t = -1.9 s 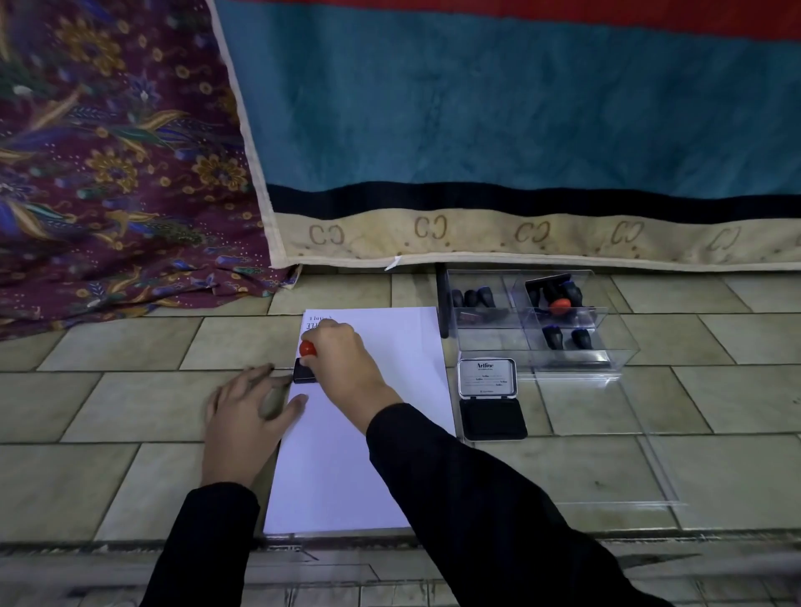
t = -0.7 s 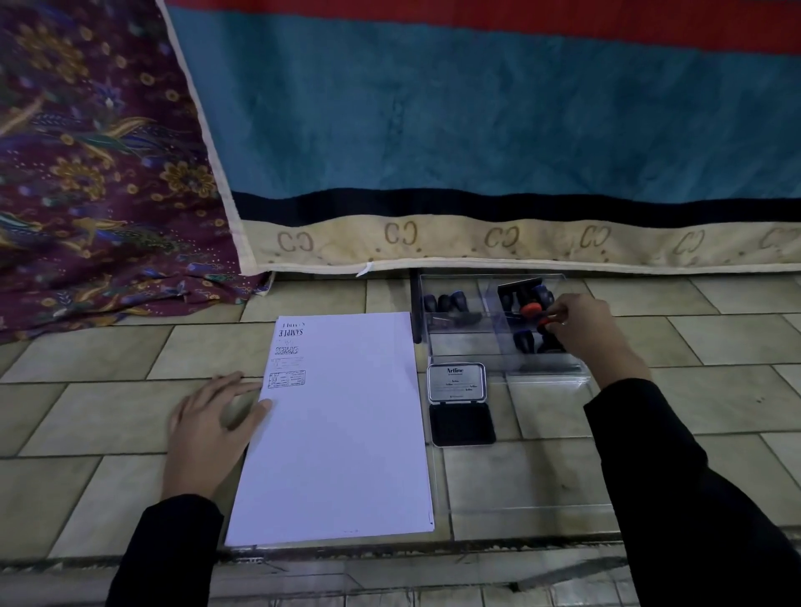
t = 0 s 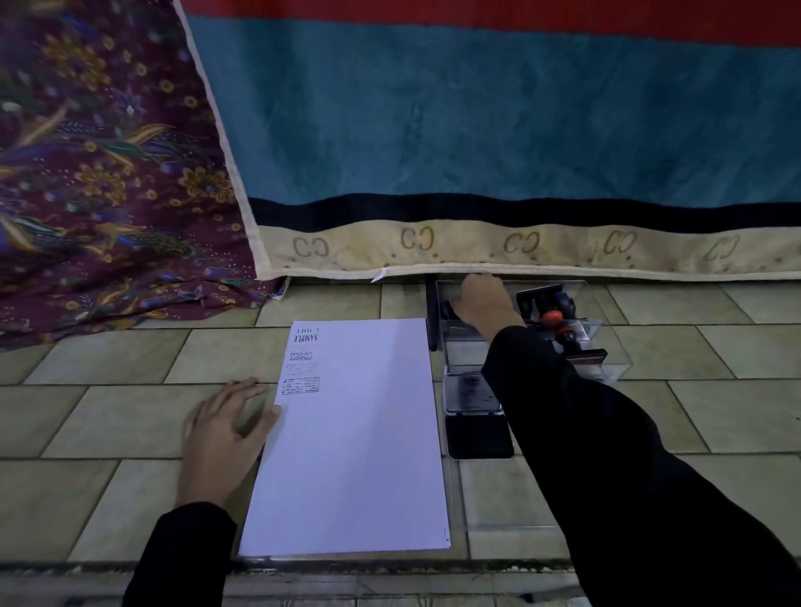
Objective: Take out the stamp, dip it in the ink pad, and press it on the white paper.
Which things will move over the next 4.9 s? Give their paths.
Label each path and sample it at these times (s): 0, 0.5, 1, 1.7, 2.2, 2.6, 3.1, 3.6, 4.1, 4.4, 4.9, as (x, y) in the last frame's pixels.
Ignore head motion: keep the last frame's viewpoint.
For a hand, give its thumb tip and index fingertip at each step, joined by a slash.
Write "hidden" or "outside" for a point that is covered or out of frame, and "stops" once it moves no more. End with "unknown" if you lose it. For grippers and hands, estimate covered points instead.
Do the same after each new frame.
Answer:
dark blue-topped stamp: (467, 303) (473, 296) (482, 416) (389, 380) (290, 382) (288, 386) (458, 395) (481, 421) (478, 419) (481, 422) (296, 400)
left hand: (276, 407)/(269, 390) (276, 393)/(264, 369) (472, 462)/(444, 395) (307, 405)/(289, 384) (295, 421)/(277, 397) (296, 419)/(278, 398) (315, 406)/(298, 376) (471, 462)/(443, 402) (474, 457)/(445, 405) (376, 392)/(364, 369) (300, 437)/(273, 403)
right hand: (457, 299)/(469, 297) (471, 289)/(473, 272) (477, 422)/(471, 397) (381, 378)/(379, 356) (289, 378)/(287, 365) (290, 379)/(291, 369) (456, 394)/(460, 365) (478, 426)/(474, 406) (474, 421)/(473, 406) (472, 426)/(470, 408) (294, 395)/(296, 386)

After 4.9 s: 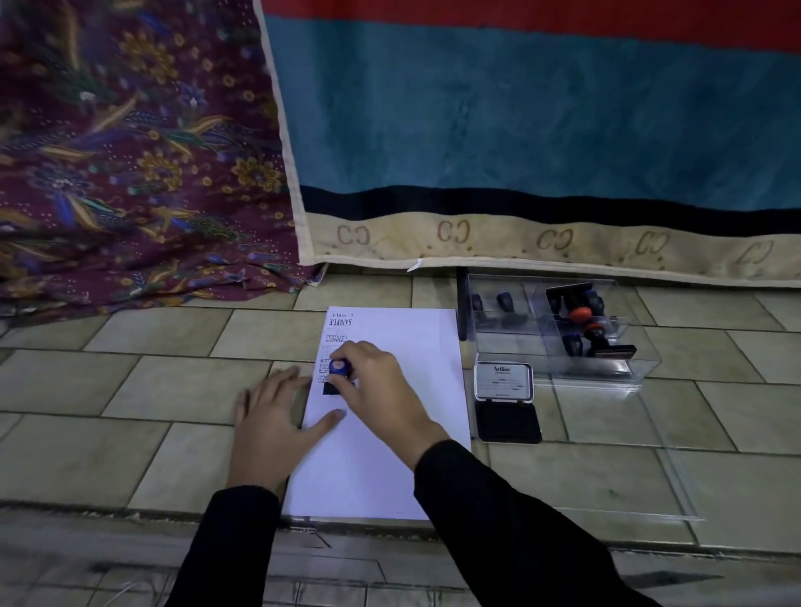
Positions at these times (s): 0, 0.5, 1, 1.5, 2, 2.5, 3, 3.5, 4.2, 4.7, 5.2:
dark blue-topped stamp: (338, 374) (320, 378) (318, 378) (526, 292) (589, 304) (590, 298) hidden hidden hidden hidden hidden
light blue-topped stamp: (506, 304) (506, 304) (506, 304) (506, 304) (506, 304) (506, 304) (513, 294) (520, 283) (519, 397) (516, 409) (485, 378)
left hand: (338, 411)/(311, 380) (334, 414)/(311, 382) (335, 415)/(312, 383) (339, 411)/(316, 384) (335, 408)/(319, 384) (333, 406)/(318, 384) (330, 404)/(316, 384) (304, 390)/(299, 367) (505, 444)/(478, 390) (501, 441)/(480, 398) (398, 382)/(384, 362)
right hand: (335, 370)/(337, 362) (324, 373)/(325, 369) (329, 371)/(325, 370) (526, 292)/(542, 279) (572, 328)/(578, 317) (577, 315)/(574, 323) (514, 292)/(507, 290) (521, 281)/(518, 268) (518, 403)/(507, 376) (509, 413)/(507, 401) (484, 378)/(481, 363)

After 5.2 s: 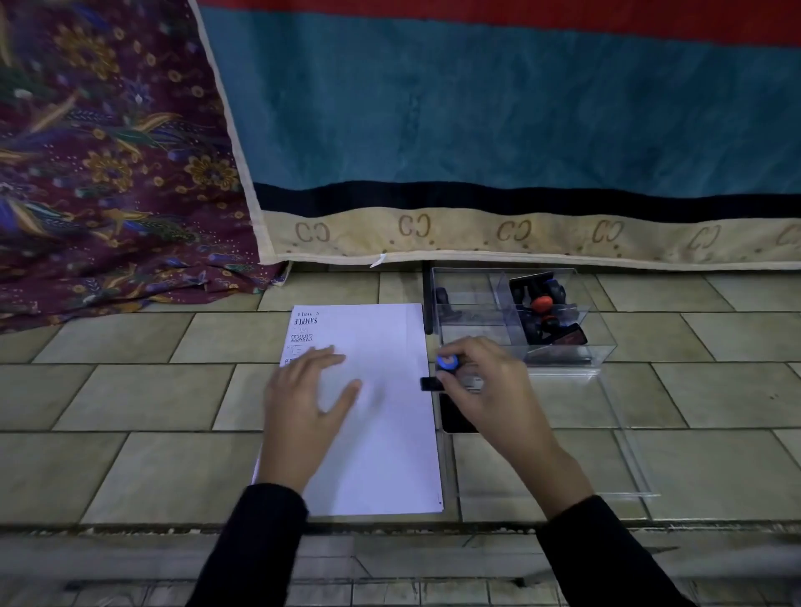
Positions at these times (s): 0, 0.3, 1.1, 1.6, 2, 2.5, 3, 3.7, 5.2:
light blue-topped stamp: (443, 370) (337, 374) (299, 371) (471, 380) (476, 393) (477, 403) (440, 384) (278, 401) (471, 322)
left hand: (358, 379)/(345, 359) (300, 426)/(267, 390) (301, 428)/(276, 397) (294, 423)/(274, 391) (378, 399)/(351, 365) (467, 431)/(445, 387) (311, 397)/(294, 372) (290, 431)/(271, 394) (291, 430)/(271, 396)
right hand: (443, 370)/(439, 356) (340, 373)/(333, 360) (306, 366)/(302, 355) (469, 380)/(467, 367) (473, 397)/(471, 383) (474, 409)/(475, 399) (438, 388)/(438, 371) (281, 393)/(278, 381) (472, 311)/(470, 303)

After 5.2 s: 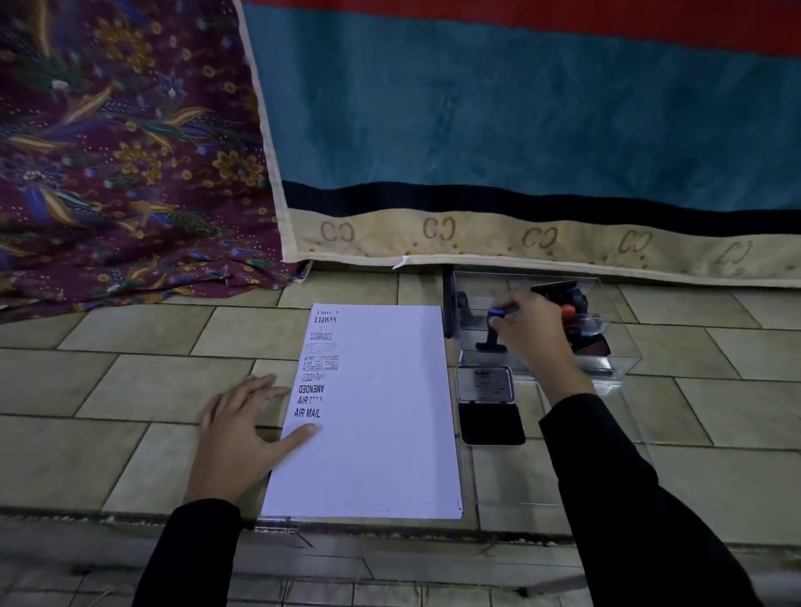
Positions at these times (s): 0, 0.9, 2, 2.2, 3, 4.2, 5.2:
light blue-topped stamp: (494, 328) (477, 345) stops
violet-topped stamp: (463, 302) (463, 285) (501, 403) (499, 409) (477, 392) (337, 382) (496, 420)
left hand: (311, 428)/(291, 392) (307, 424)/(292, 393) (314, 412)/(299, 385) (408, 421)/(390, 384) (444, 415)/(424, 379) (272, 418)/(286, 399) (489, 448)/(468, 400)
right hand: (494, 317)/(493, 308) (470, 290)/(462, 298) (492, 408)/(490, 385) (489, 416)/(486, 394) (471, 395)/(474, 372) (332, 383)/(334, 368) (490, 428)/(489, 408)

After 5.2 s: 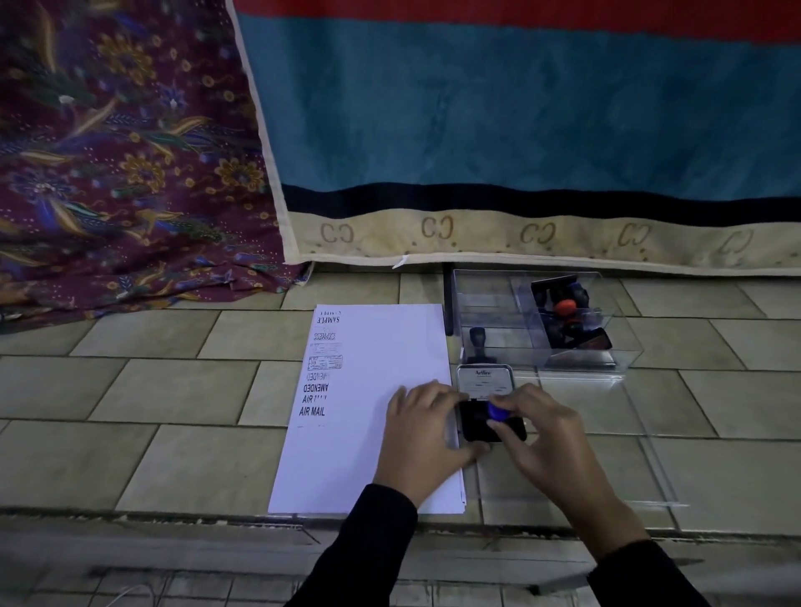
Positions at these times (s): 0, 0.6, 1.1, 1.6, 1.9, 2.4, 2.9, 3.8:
violet-topped stamp: (497, 415) (446, 396) (303, 415) (295, 422) (295, 424) (472, 301) (502, 330) (501, 340)
left hand: (490, 443)/(470, 397) (348, 383)/(350, 365) (284, 405)/(288, 389) (283, 407)/(286, 391) (281, 410)/(287, 391) (288, 402)/(291, 390) stops
right hand: (491, 423)/(489, 404) (438, 399)/(444, 379) (300, 413)/(303, 400) (297, 413)/(298, 411) (297, 420)/(296, 412) (468, 302)/(480, 277) (499, 325)/(504, 323) (554, 293)/(572, 301)

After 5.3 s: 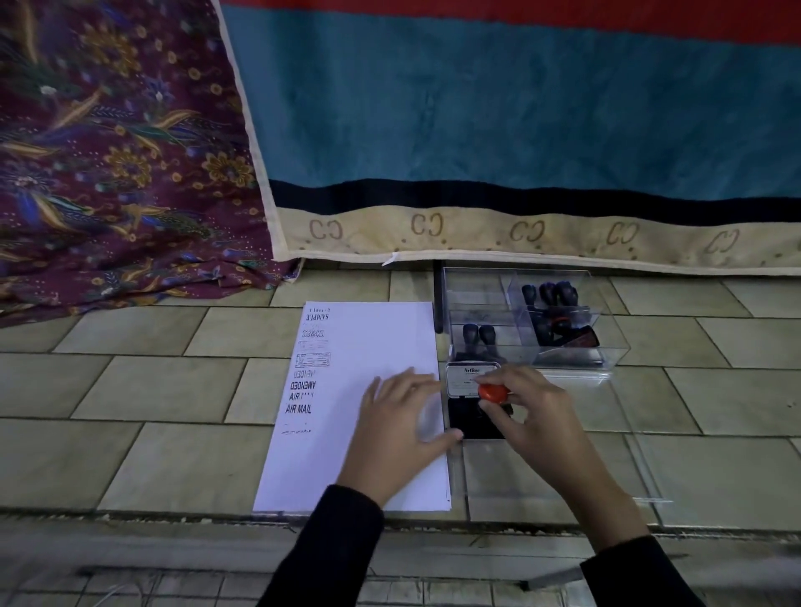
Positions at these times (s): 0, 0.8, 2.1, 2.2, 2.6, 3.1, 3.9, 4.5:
stamp with round orange-red knob: (493, 394) (490, 399) (483, 397) (484, 396) (367, 399) (284, 424) (456, 361) (492, 385)
left hand: (460, 427)/(443, 378) (477, 436)/(458, 389) (476, 429)/(459, 384) (460, 406)/(450, 373) (263, 374)/(272, 358) (285, 387)/(287, 373) (282, 380)/(288, 371) (434, 420)/(418, 374)
right hand: (481, 405)/(475, 380) (475, 410)/(473, 387) (469, 410)/(464, 384) (473, 411)/(467, 383) (357, 413)/(352, 375) (282, 432)/(272, 405) (455, 370)/(448, 346) (489, 397)/(477, 372)

